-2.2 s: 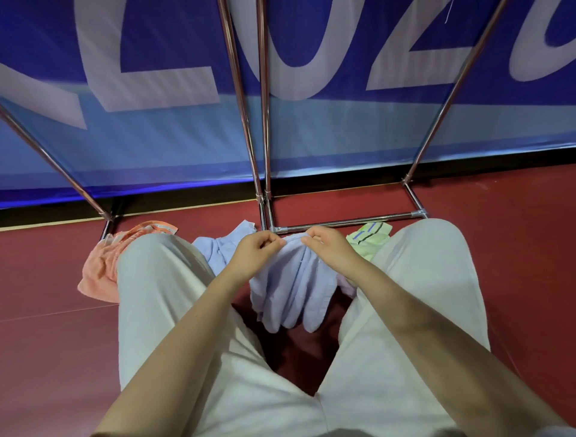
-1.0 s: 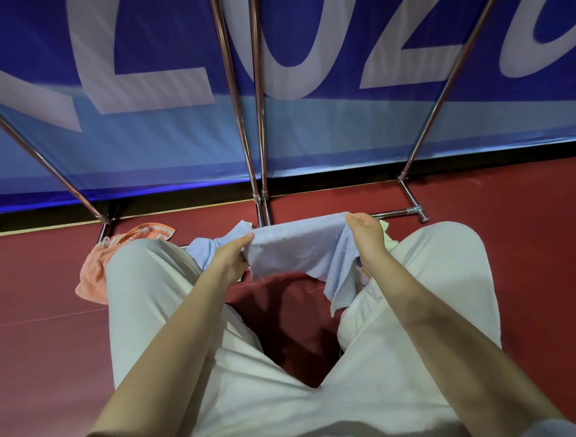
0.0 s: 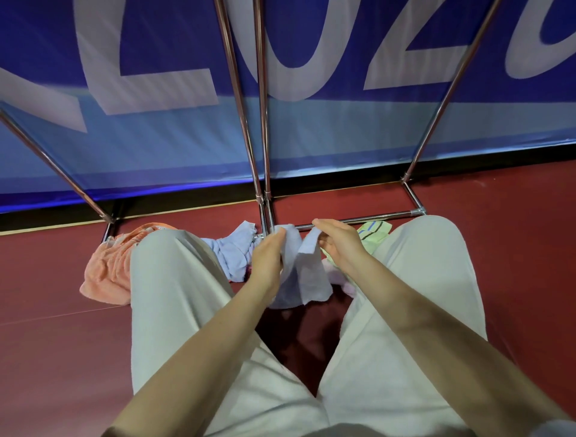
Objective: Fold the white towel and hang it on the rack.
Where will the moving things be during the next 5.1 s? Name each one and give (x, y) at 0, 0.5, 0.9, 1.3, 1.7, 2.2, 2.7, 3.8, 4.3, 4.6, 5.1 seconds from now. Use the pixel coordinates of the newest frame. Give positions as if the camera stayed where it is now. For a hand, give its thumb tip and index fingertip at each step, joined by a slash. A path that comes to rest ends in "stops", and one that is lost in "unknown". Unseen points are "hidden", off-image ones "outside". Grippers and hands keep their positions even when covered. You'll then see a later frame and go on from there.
bluish white towel: (299, 270) (301, 272) (301, 274) (305, 277) (307, 276) (307, 278) (300, 273) (263, 258) (263, 257) (271, 264) (296, 242)
left hand: (283, 228)/(292, 238) (282, 236)/(290, 244) (282, 238)/(291, 245) (285, 238)/(297, 243) (290, 236)/(303, 241) (294, 238)/(307, 241) (283, 224)/(294, 233) (201, 204)/(218, 206) (204, 206)/(220, 209) (199, 208)/(209, 214) (214, 219)/(224, 228)
right hand: (312, 224)/(313, 224) (305, 239)/(302, 238) (316, 234)/(321, 240) (307, 235)/(304, 234) (312, 228)/(308, 228) (307, 230)/(308, 233) (297, 236)/(301, 240) (314, 253)/(326, 232) (326, 258)/(330, 263) (333, 239)/(337, 240) (349, 207)/(348, 207)

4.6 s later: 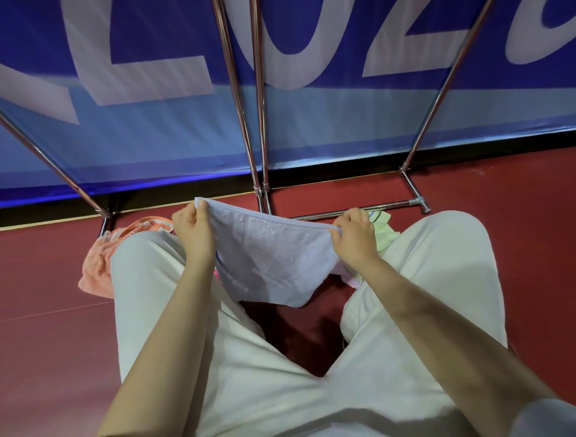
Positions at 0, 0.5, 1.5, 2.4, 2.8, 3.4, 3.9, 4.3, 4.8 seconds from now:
bluish white towel: (272, 255) (297, 232) (297, 233) (294, 251) (287, 245) (296, 258) (296, 254) (278, 253) (281, 259)
left hand: (198, 199)/(208, 206) (213, 210)/(224, 220) (213, 206)/(226, 216) (274, 201)/(287, 209) (269, 204)/(283, 212) (284, 209)/(291, 216) (295, 204)/(305, 213) (264, 203)/(274, 212) (255, 215)/(256, 233)
right hand: (334, 229)/(337, 230) (350, 196)/(349, 196) (359, 200)/(358, 202) (304, 203)/(297, 203) (297, 210)/(289, 206) (292, 204)/(289, 209) (301, 201)/(301, 205) (287, 232)/(295, 236) (301, 229)/(302, 225)

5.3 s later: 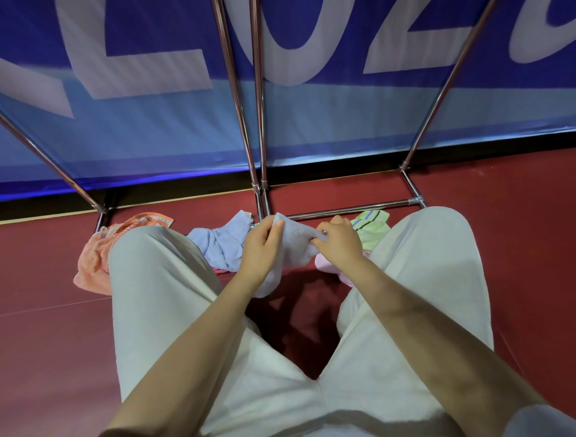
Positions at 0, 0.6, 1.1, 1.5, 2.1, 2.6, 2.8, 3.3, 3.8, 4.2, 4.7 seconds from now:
bluish white towel: (291, 248) (289, 240) (297, 262) (282, 244) (293, 257) (291, 246) (280, 241) (290, 185) (313, 1) outside outside
left hand: (278, 221)/(276, 238) (247, 207)/(259, 214) (273, 219)/(285, 224) (264, 206)/(279, 213) (268, 203)/(284, 213) (281, 202)/(289, 206) (272, 205)/(282, 207) (263, 115)/(273, 117) outside outside outside
right hand: (314, 238)/(318, 237) (324, 203)/(333, 216) (311, 213)/(319, 226) (280, 215)/(275, 224) (283, 207)/(294, 218) (290, 209)/(288, 211) (279, 237)/(282, 231) (305, 204)/(299, 198) outside outside outside

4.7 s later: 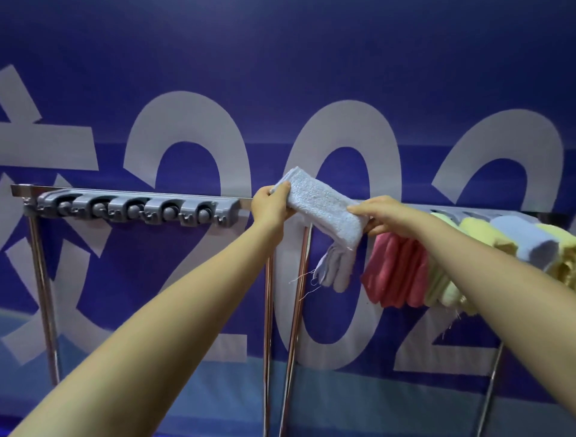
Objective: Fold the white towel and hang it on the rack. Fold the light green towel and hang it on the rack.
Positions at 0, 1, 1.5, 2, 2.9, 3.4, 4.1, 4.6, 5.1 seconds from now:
bluish white towel: (330, 221) (359, 253) (359, 248) (364, 252) (355, 278) stops
left hand: (285, 187)/(286, 194) (332, 272)/(336, 264) (326, 271)/(325, 258) (347, 266)/(357, 284) outside outside outside outside outside
right hand: (346, 211)/(349, 217) (358, 210)/(368, 220) (355, 206)/(357, 206) (374, 215)/(365, 208) outside outside outside outside outside

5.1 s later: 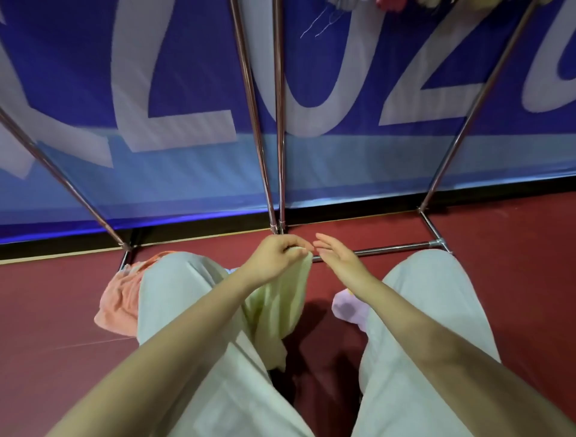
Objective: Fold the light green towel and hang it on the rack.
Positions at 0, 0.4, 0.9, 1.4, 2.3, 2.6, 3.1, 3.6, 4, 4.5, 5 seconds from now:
light green striped towel: (277, 306) (302, 311) (302, 315) (291, 303) (302, 309) (299, 317) (307, 311) (321, 302) (321, 297) (317, 301) (298, 306)
left hand: (303, 249)/(311, 249) (287, 266)/(295, 260) (278, 268)/(281, 279) (212, 248)/(218, 248) (274, 255)/(279, 262) (293, 266)/(299, 272) (283, 285)/(279, 295) (267, 292)/(261, 303) (251, 282)/(249, 285) (266, 261)/(271, 268) (293, 256)/(301, 257)
right hand: (321, 254)/(315, 238) (307, 279)/(312, 283) (325, 288)/(343, 300) (346, 301)/(363, 311) (329, 268)/(325, 262) (304, 276)/(301, 281) (354, 262)/(354, 270) (394, 262)/(390, 269) (401, 260)/(399, 271) (370, 258)/(366, 255) (308, 266)/(303, 256)

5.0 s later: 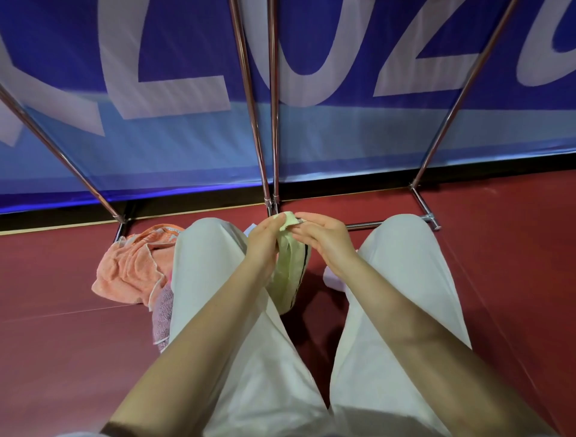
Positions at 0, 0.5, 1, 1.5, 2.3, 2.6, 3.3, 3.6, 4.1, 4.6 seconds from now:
light green striped towel: (289, 266) (313, 262) (304, 266) (312, 262) (277, 264) (260, 276) (279, 259) (286, 263) (291, 262) (296, 259)
left hand: (285, 218)/(292, 220) (292, 220)/(301, 229) (303, 215)/(311, 224) (299, 215)/(310, 229) (237, 215)/(245, 216) (204, 225)/(213, 224) (231, 221)/(239, 220) (226, 221)/(235, 222) (215, 228)/(223, 228) (229, 228)/(236, 231)
right hand: (299, 226)/(294, 217) (309, 220)/(309, 223) (311, 214)/(312, 220) (309, 218)/(313, 223) (296, 259)/(300, 266) (300, 281)/(308, 290) (346, 263)/(343, 262) (341, 255)/(346, 259) (345, 227)/(348, 228) (354, 228)/(354, 233)

